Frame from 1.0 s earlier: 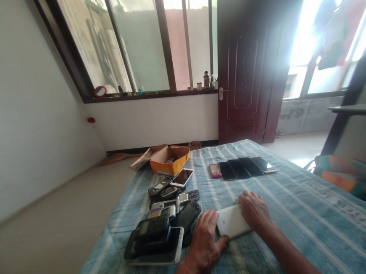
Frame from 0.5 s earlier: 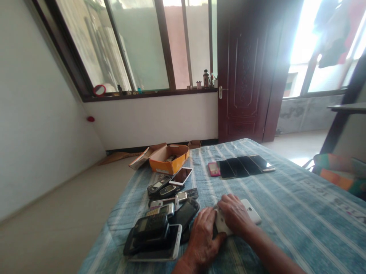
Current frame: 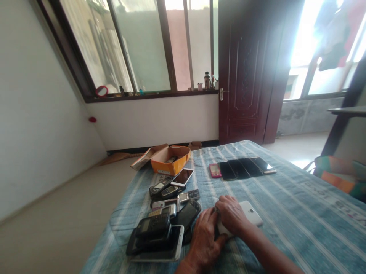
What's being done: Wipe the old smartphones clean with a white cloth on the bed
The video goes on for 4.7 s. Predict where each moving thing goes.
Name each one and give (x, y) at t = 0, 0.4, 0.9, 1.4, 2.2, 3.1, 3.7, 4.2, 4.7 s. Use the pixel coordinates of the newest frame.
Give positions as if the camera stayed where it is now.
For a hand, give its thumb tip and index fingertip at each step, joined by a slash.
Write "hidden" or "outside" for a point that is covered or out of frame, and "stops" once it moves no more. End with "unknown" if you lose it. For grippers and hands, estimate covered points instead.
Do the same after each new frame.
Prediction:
small white cloth: (218, 212) (213, 212) (216, 212) (216, 215) (218, 216) (218, 216) (219, 217) (219, 216) (236, 209)
left hand: (226, 239)/(222, 211) (227, 240)/(220, 208) (231, 238)/(223, 211) (226, 236)/(219, 212) (231, 237)/(221, 213) (228, 238)/(214, 210) (229, 238)/(215, 210) (229, 238)/(216, 210) (227, 241)/(217, 215)
right hand: (220, 209)/(218, 213) (216, 209)/(213, 213) (216, 210)/(216, 215) (221, 210)/(215, 210) (220, 209)/(218, 213) (221, 208)/(220, 213) (222, 207)/(220, 213) (222, 207)/(221, 212) (235, 202)/(237, 208)

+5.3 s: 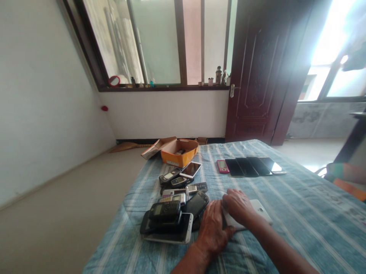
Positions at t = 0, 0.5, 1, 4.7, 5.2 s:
small white cloth: (225, 209) (251, 201) (229, 211) hidden hidden
right hand: (228, 201)/(227, 206) (252, 198)/(252, 203) (233, 202)/(231, 206) unknown

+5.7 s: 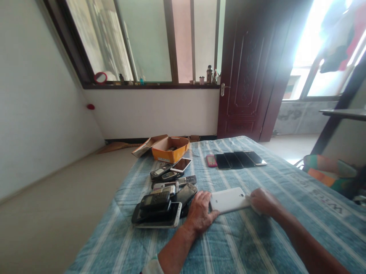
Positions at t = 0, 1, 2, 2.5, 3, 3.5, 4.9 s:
small white cloth: hidden (233, 204) (221, 211) (213, 213) (213, 213) (219, 213) (214, 212)
left hand: (218, 213)/(214, 197) (219, 215)/(214, 198) (217, 218)/(214, 197) (219, 224)/(215, 197) (220, 223)/(216, 199) (218, 223)/(216, 198) (216, 219)/(215, 198)

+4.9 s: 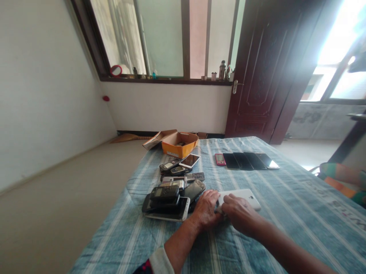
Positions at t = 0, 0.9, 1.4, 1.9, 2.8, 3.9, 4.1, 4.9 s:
small white cloth: (221, 209) (232, 208) (225, 210) (223, 210) (245, 204) (241, 205) (233, 206) (227, 209)
right hand: (228, 211)/(226, 216) (237, 209)/(237, 215) (232, 210)/(232, 217) (230, 211)/(230, 217) (249, 203)/(249, 208) (246, 205)/(246, 210) (240, 206)/(241, 212) (234, 209)/(235, 215)

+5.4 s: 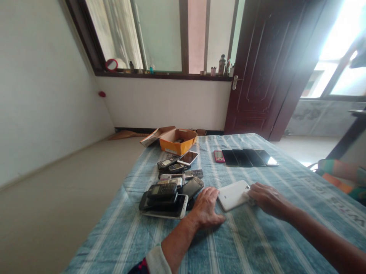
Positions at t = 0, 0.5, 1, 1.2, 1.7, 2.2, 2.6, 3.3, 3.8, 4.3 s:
small white cloth: (250, 198) (252, 194) (249, 201) (251, 207) (252, 206) (226, 209) (239, 207) (229, 208) (221, 208) (232, 207)
left hand: (224, 221)/(222, 192) (224, 220)/(223, 194) (226, 219)/(223, 195) (225, 218)/(222, 197) (223, 214)/(221, 197) stops
right hand: (253, 196)/(254, 201) (258, 194)/(256, 198) (258, 203)/(257, 207) (259, 209)/(259, 215) (257, 208)/(256, 215) (233, 209)/(231, 215) (245, 209)/(243, 215) (236, 210)/(233, 216) (225, 211)/(226, 217) (236, 209)/(238, 217)

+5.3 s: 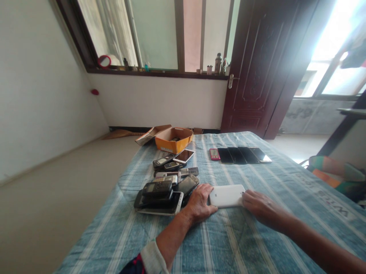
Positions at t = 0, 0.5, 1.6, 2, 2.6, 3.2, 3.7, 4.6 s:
small white cloth: (243, 200) (216, 204) (246, 203) (230, 201) (232, 189) (230, 185) (225, 186) (211, 193)
left hand: (215, 210)/(216, 194) (216, 208)/(216, 193) (216, 211)/(216, 194) (216, 209)/(216, 193) (217, 210)/(216, 195) (216, 210)/(217, 191) (216, 211)/(215, 184) (217, 208)/(211, 180)
right hand: (246, 204)/(247, 211) (221, 207)/(222, 213) (252, 203)/(252, 213) (236, 205)/(231, 211) (236, 193)/(231, 196) (232, 186)/(228, 191) (229, 187)/(226, 192) (214, 190)/(210, 192)

